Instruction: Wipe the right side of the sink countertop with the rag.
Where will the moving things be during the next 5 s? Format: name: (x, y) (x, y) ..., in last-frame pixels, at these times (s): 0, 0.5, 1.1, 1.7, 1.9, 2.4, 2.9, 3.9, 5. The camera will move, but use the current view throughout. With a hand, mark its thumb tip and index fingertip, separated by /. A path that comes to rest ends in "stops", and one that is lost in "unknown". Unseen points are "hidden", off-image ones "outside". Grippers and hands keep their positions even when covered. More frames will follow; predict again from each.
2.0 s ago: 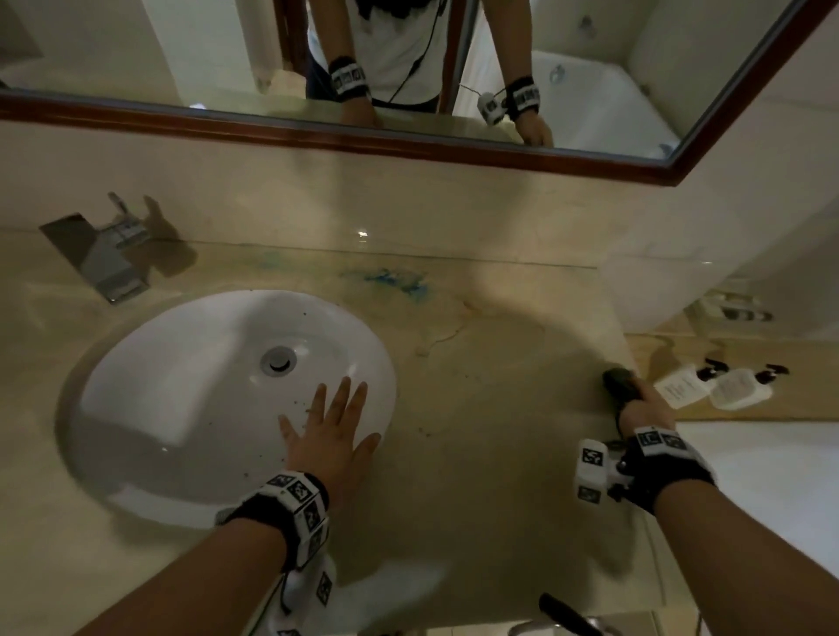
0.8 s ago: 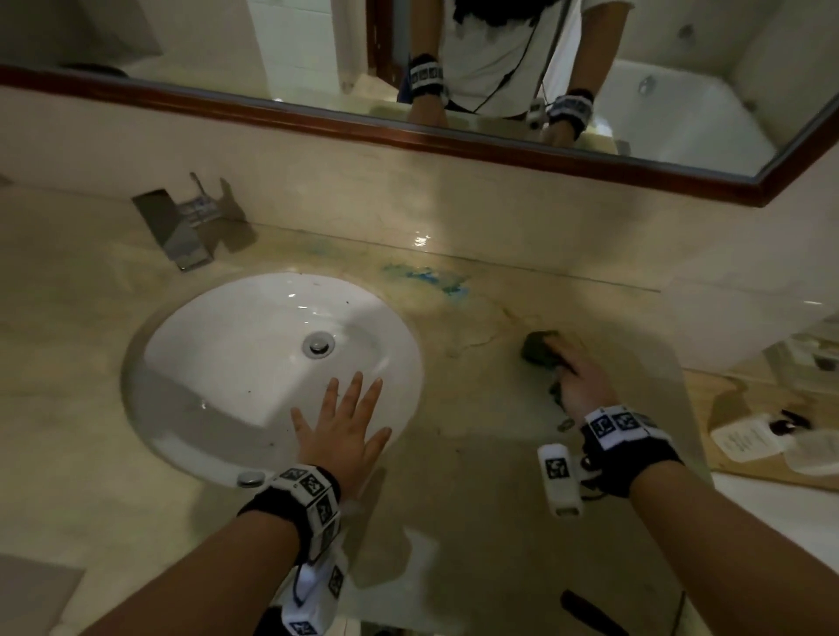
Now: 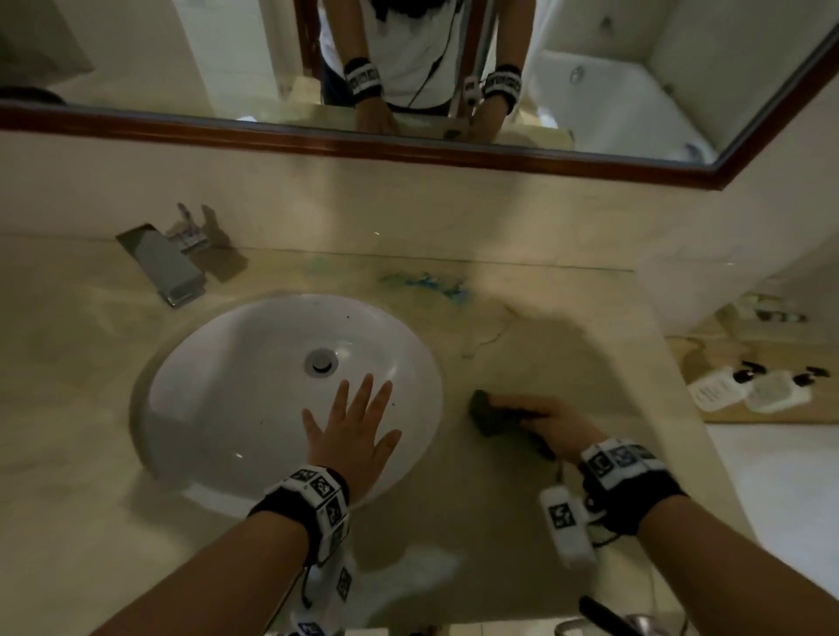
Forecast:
dark green rag: (498, 417) (560, 409) (407, 436) (486, 418) (445, 438) (383, 391) (500, 307) (612, 284) (598, 279)
left hand: (398, 428)/(387, 380) (369, 419)/(367, 374) (328, 410)/(330, 363) (337, 396)/(338, 348) (345, 393)/(353, 344) (328, 319)/(321, 274) (314, 281)/(301, 223) (470, 359)/(437, 313) (479, 377)/(439, 313)
right hand: (521, 422)/(487, 406) (545, 430)/(567, 403) (404, 472)/(412, 421) (492, 440)/(497, 412) (437, 471)/(446, 434) (401, 402)/(388, 377) (512, 321)/(510, 299) (593, 299)/(613, 280) (576, 290)/(600, 276)

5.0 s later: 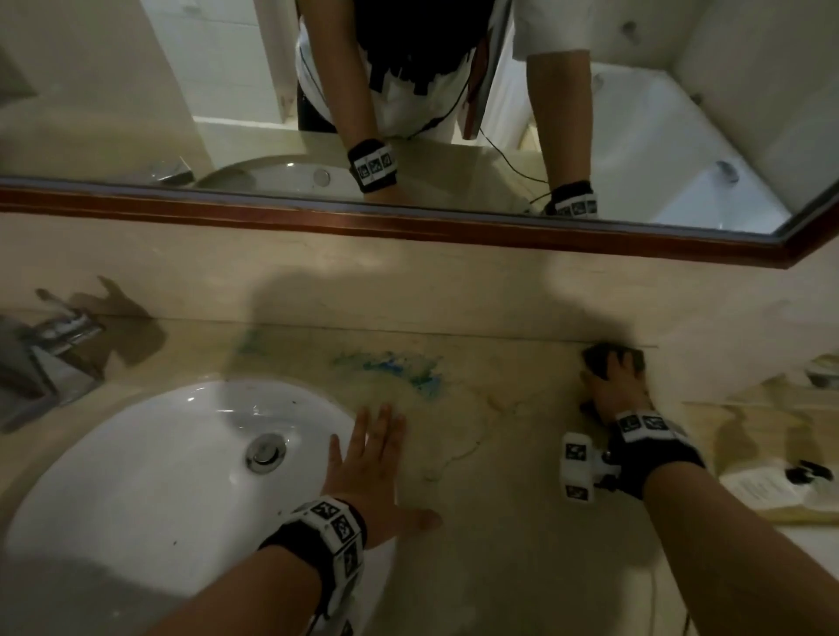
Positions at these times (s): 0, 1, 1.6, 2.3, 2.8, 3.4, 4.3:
dark green rag: (612, 361) (607, 416) (433, 448) (487, 390) (402, 353) (402, 358) (275, 454)
left hand: (443, 520)/(400, 415) (395, 480)/(366, 392) (354, 455)/(334, 376) (253, 393)/(224, 317) (121, 380)/(116, 310) (112, 373)/(106, 298) (102, 373)/(120, 318)
right hand: (584, 374)/(615, 353) (599, 459)/(609, 407) (422, 487)/(429, 432) (488, 397)/(486, 375) (405, 391)/(411, 347) (398, 365)/(397, 348) (303, 443)/(262, 438)

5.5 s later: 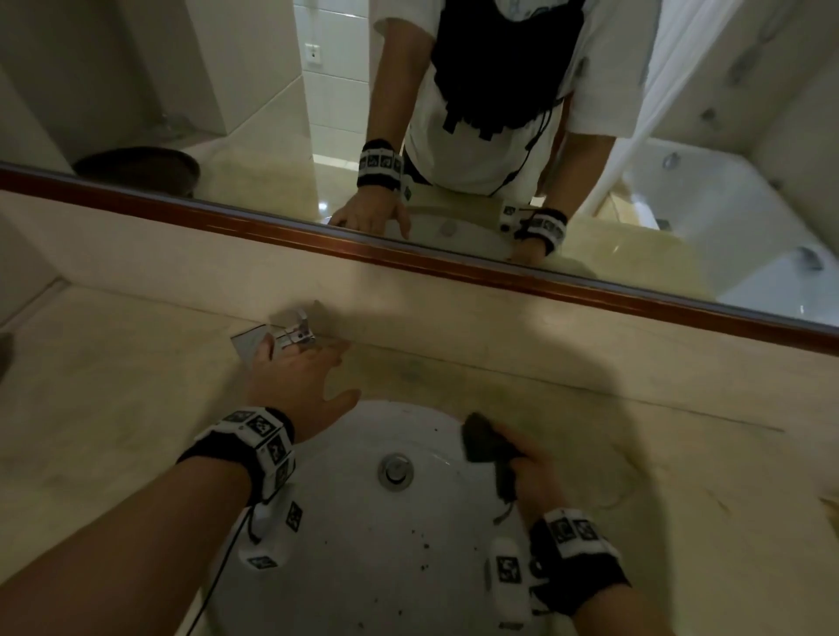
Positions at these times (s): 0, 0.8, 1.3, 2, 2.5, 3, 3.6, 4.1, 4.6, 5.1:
dark green rag: (486, 443) (440, 377) (374, 370) (452, 386) (382, 372) (333, 437) (540, 453) (498, 446) (396, 392) (327, 501)
left hand: (362, 385)/(350, 343) (363, 385)/(350, 338) (361, 380)/(347, 337) (360, 368)/(348, 343) (353, 364)/(339, 343) (351, 364)/(336, 360) (357, 367)/(345, 356) stops
right hand: (512, 465)/(488, 432) (460, 400)/(446, 364) (395, 377)/(370, 356) (480, 395)/(444, 373) (405, 380)/(382, 361) (342, 404)/(343, 420) (557, 477)/(549, 428) (495, 472)/(501, 432) (404, 409)/(400, 373) (341, 481)/(323, 469)

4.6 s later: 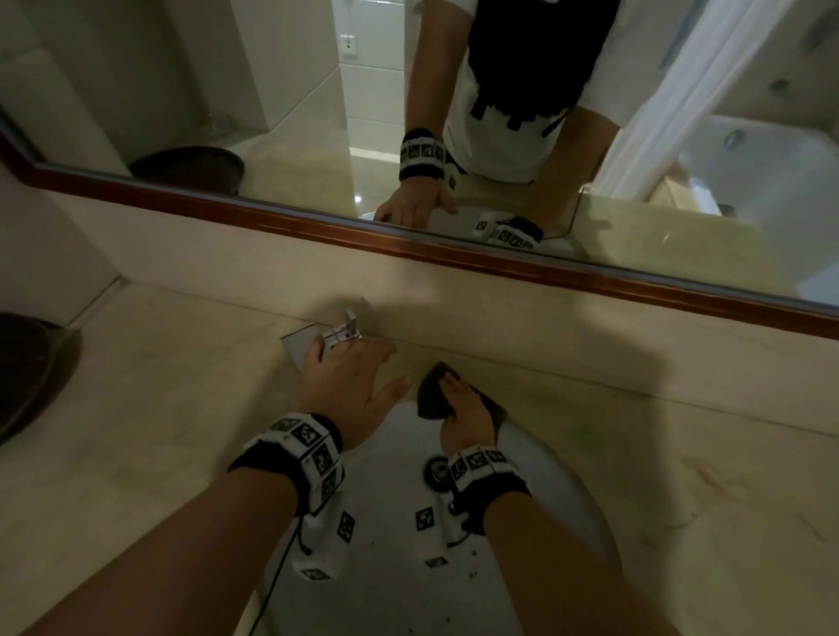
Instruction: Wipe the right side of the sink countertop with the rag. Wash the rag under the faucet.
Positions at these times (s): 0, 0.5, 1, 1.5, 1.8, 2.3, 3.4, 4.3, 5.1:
dark green rag: (443, 393) (375, 504) (431, 527) (398, 517) (380, 500) (346, 477) (360, 466) (333, 469) (351, 462)
left hand: (406, 371)/(395, 355) (406, 369)/(395, 354) (398, 396)/(395, 371) (338, 504)/(341, 462) (344, 486)/(359, 471) (322, 455)/(338, 457) (339, 445)/(349, 458) (315, 444)/(325, 434) unknown
right hand: (452, 411)/(447, 374) (389, 484)/(370, 470) (434, 516)/(422, 513) (419, 526)/(402, 488) (393, 515)/(381, 472) (391, 372)/(385, 363) (360, 314)/(364, 311) (332, 445)/(336, 440) unknown

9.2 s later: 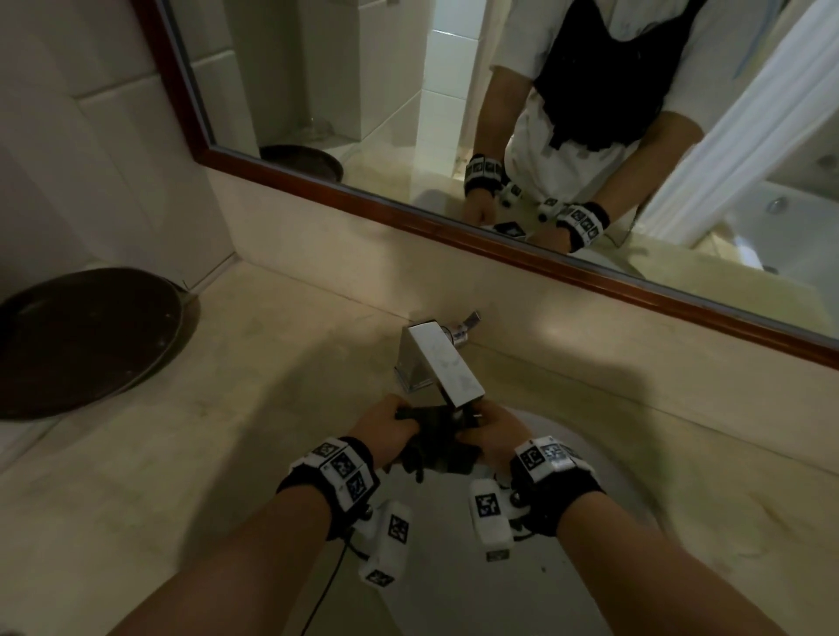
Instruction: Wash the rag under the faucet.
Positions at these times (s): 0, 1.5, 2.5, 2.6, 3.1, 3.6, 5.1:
dark green rag: (439, 439) (453, 445) (469, 435) (470, 430) (457, 436) (448, 431) (455, 458)
left hand: (419, 421)/(416, 417) (437, 417)/(447, 421) (455, 458)/(461, 435) (460, 469)/(458, 443) (449, 408)/(459, 387) (450, 454)/(443, 407) (447, 476)/(444, 425)
right hand: (455, 438)/(455, 410) (477, 441)/(476, 438) (514, 386)/(496, 396) (517, 388)/(497, 397) (478, 460)/(479, 419) (466, 435)/(460, 426) (450, 485)/(453, 464)

